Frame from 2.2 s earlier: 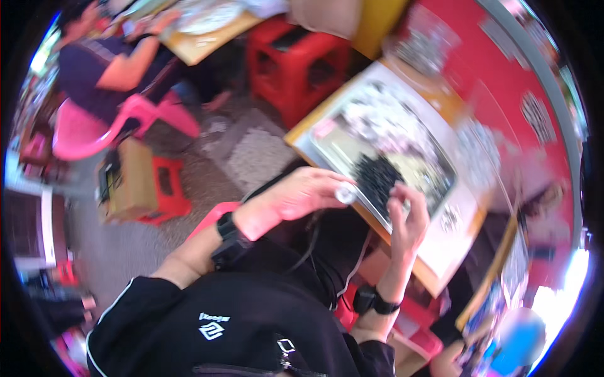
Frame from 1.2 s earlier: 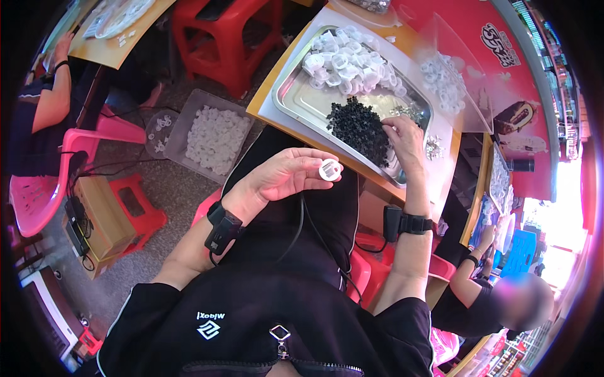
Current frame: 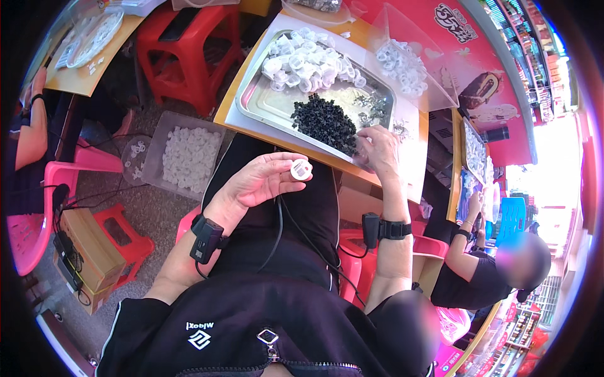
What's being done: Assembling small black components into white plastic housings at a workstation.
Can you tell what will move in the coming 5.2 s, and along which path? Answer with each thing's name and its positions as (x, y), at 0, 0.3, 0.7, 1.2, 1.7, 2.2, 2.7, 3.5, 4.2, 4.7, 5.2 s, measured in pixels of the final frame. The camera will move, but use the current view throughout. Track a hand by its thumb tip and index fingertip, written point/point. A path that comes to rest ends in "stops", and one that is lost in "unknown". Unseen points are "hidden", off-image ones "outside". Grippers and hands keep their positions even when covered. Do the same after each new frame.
white round plastic housing: (301, 170) (303, 171) (305, 174) (324, 188) (325, 190) (322, 191) (322, 195) (318, 193) (324, 183) (323, 186) (327, 182)
small black component: hidden hidden (370, 138) (362, 165) (364, 176) (338, 183) (328, 191) hidden hidden hidden hidden
left hand: (287, 160)/(302, 157) (289, 161)/(304, 158) (291, 163)/(306, 160) (309, 178)/(325, 173) (311, 174)/(327, 174) (309, 169)/(325, 178) (313, 173)/(324, 181) (312, 176)/(321, 182) (317, 183)/(318, 175) (314, 186)/(312, 181) (309, 172)/(317, 169)
right hand: (361, 139)/(360, 134) (357, 140)/(357, 136) (373, 137)/(369, 137) (369, 172)/(365, 161) (370, 175)/(365, 174) (338, 189)/(344, 184) (330, 196)/(336, 188) (324, 191)/(330, 188) (326, 184)/(329, 178) (324, 188)/(331, 185) (330, 189)/(339, 188)

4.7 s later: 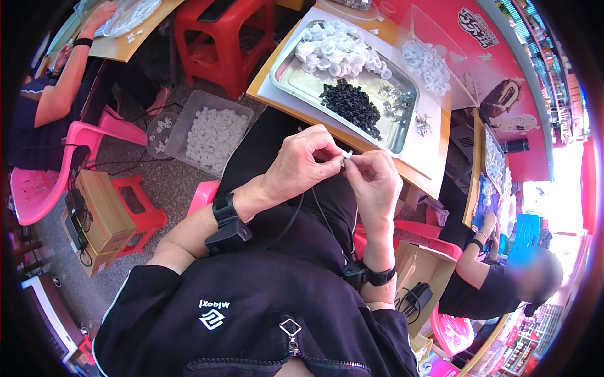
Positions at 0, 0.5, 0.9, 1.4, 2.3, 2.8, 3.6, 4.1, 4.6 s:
white round plastic housing: (345, 158) (350, 152) (353, 156) (346, 148) (458, 60) hidden hidden hidden hidden
left hand: (337, 157)/(336, 152) (334, 139)/(342, 138) (342, 150)/(350, 141) (336, 152)/(335, 143) (326, 109)/(327, 104) (304, 102)/(306, 102) (297, 104)/(300, 104) (303, 105)/(308, 103) (303, 103)/(307, 104)
right hand: (347, 162)/(354, 159) (352, 161)/(361, 159) (354, 165)/(362, 164) (346, 156)/(354, 157) (451, 77)/(448, 71) (367, 92)/(366, 87) (393, 94)/(393, 92) (375, 97)/(378, 97) (343, 67)/(346, 62)

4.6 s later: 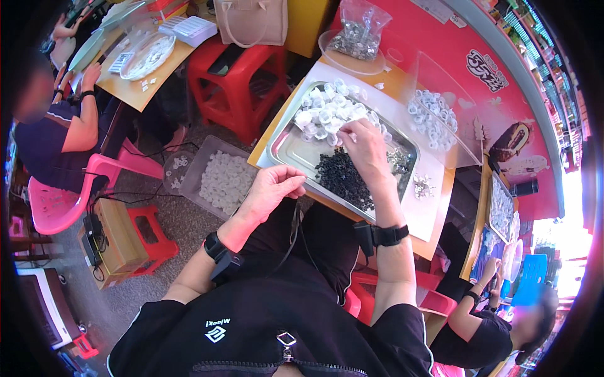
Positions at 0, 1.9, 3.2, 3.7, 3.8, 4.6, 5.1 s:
white round plastic housing: hidden (315, 186) (313, 214) (311, 214) (313, 215) (307, 218) (308, 219)
left hand: (299, 177)/(303, 177) (302, 181)/(311, 175) (301, 208)/(312, 202) (302, 208)/(310, 204) (302, 209)/(310, 204) (304, 212)/(308, 210) (303, 214)/(310, 212)
right hand: (341, 136)/(345, 130) (375, 166)/(375, 163) (323, 222)/(324, 216) (315, 220)/(316, 214) (316, 222)/(317, 215) (306, 230)/(305, 225) (309, 229)/(307, 221)

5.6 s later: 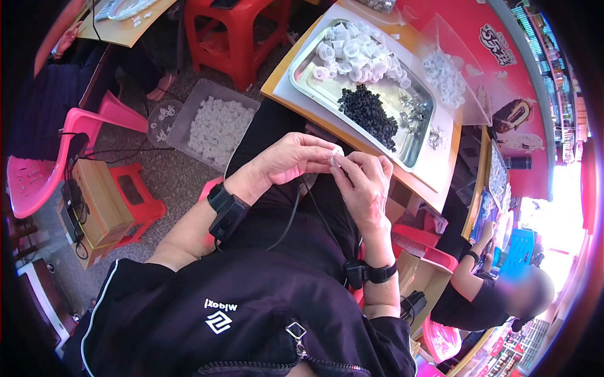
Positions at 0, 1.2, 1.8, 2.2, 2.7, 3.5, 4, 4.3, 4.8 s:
white round plastic housing: (336, 156) (323, 143) (334, 150) (335, 150) (336, 154) (332, 160) stops
small black component: hidden hidden (384, 148) (365, 149) (363, 153) (338, 157) hidden hidden hidden
left hand: (327, 149)/(339, 147) (309, 135)/(323, 131) (321, 140)/(334, 138) (321, 141)/(335, 139) (323, 143)/(336, 142) (324, 143)/(335, 149) (328, 151)/(334, 155) (327, 150)/(333, 155) (325, 147)/(331, 151)
right hand: (336, 168)/(340, 156) (397, 133)/(398, 127) (390, 150)/(385, 145) (371, 153)/(365, 145) (367, 156)/(362, 148) (345, 163)/(347, 155) (342, 166)/(342, 158) stops

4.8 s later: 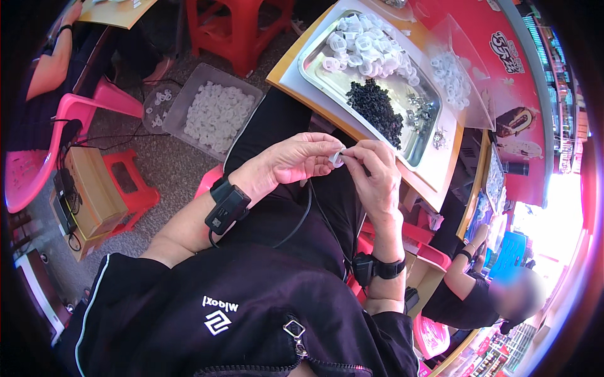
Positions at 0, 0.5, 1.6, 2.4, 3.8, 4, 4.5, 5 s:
white round plastic housing: (337, 157) (341, 157) (353, 150) (351, 151) (344, 147) (348, 147) (348, 145) (346, 153)
left hand: (332, 141)/(338, 145) (336, 141)/(341, 144) (342, 152)/(346, 145) (340, 143)/(350, 138) (337, 133)/(352, 134) (340, 140)/(351, 135) (337, 148)/(341, 139) (338, 151)/(342, 140)
right hand: (346, 159)/(348, 152) (348, 154)/(350, 146) (351, 155)/(359, 156) (357, 153)/(361, 150) (350, 148)/(355, 145) (352, 148)/(356, 145) (349, 152)/(356, 152) (354, 154)/(355, 154)

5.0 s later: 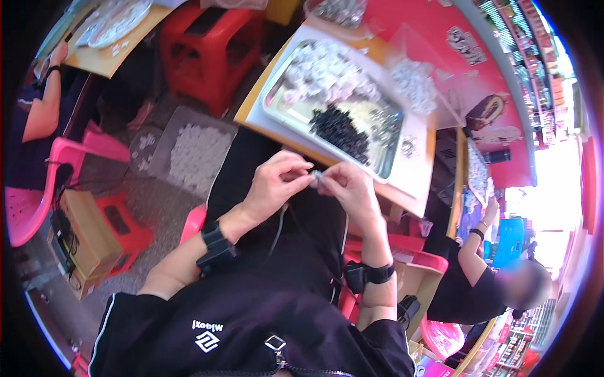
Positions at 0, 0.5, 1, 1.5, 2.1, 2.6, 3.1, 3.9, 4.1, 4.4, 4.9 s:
white round plastic housing: (316, 178) (448, 83) hidden hidden hidden hidden hidden hidden hidden hidden hidden
white round plastic housing: (291, 96) (291, 96) (292, 98) (320, 131) (306, 164) (297, 138) (333, 131) (340, 143) (340, 145) (339, 147) (354, 146)
left hand: (308, 178)/(310, 167) (300, 159)/(303, 159) (292, 149)/(297, 150) (293, 142)/(295, 133) (296, 163)/(302, 155) (285, 139)/(290, 126) (317, 123)/(327, 117) (326, 137)/(331, 134) (326, 137)/(332, 135) (325, 139)/(332, 138) (350, 141)/(351, 138)
right hand: (324, 178)/(325, 178) (451, 87)/(449, 83) (300, 101)/(300, 94) (328, 138)/(329, 129) (312, 168)/(313, 160) (390, 142)/(392, 138) (384, 138)/(384, 134) (386, 141)/(388, 135) (386, 142)/(387, 136) (389, 139)/(389, 133) (382, 146)/(377, 142)

